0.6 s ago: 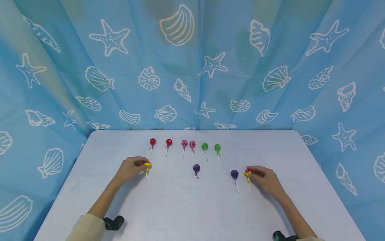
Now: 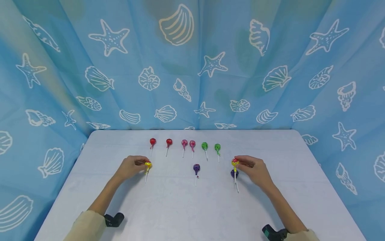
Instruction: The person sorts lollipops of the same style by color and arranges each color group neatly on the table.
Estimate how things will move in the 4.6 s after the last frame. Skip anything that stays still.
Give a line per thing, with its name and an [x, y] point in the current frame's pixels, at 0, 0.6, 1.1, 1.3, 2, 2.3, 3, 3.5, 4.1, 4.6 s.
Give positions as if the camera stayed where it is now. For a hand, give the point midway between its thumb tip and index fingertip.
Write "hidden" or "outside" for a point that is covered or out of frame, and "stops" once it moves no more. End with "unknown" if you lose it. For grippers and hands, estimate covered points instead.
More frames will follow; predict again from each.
yellow lollipop: [235, 165] [192, 166] [172, 164] [166, 165] stops
right hand: [236, 160] [195, 160] [176, 158] [171, 159] [168, 160] [168, 160] [168, 160] [168, 159] stops

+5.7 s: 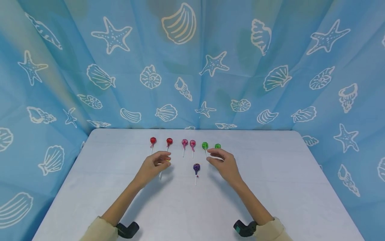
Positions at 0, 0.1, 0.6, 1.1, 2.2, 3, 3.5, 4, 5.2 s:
purple lollipop: [196, 170] [196, 170] [196, 170] [196, 170] [191, 168] [182, 167] stops
purple lollipop: [235, 176] [235, 176] [235, 176] [235, 176] [234, 176] [235, 176] [215, 170] [195, 167] [193, 167]
left hand: [175, 158] [178, 159] [189, 162] [198, 162] [195, 164] [187, 161] stops
right hand: [209, 153] [215, 153] [233, 157] [236, 166] [235, 169] [235, 170] [216, 164] [197, 161] [194, 161]

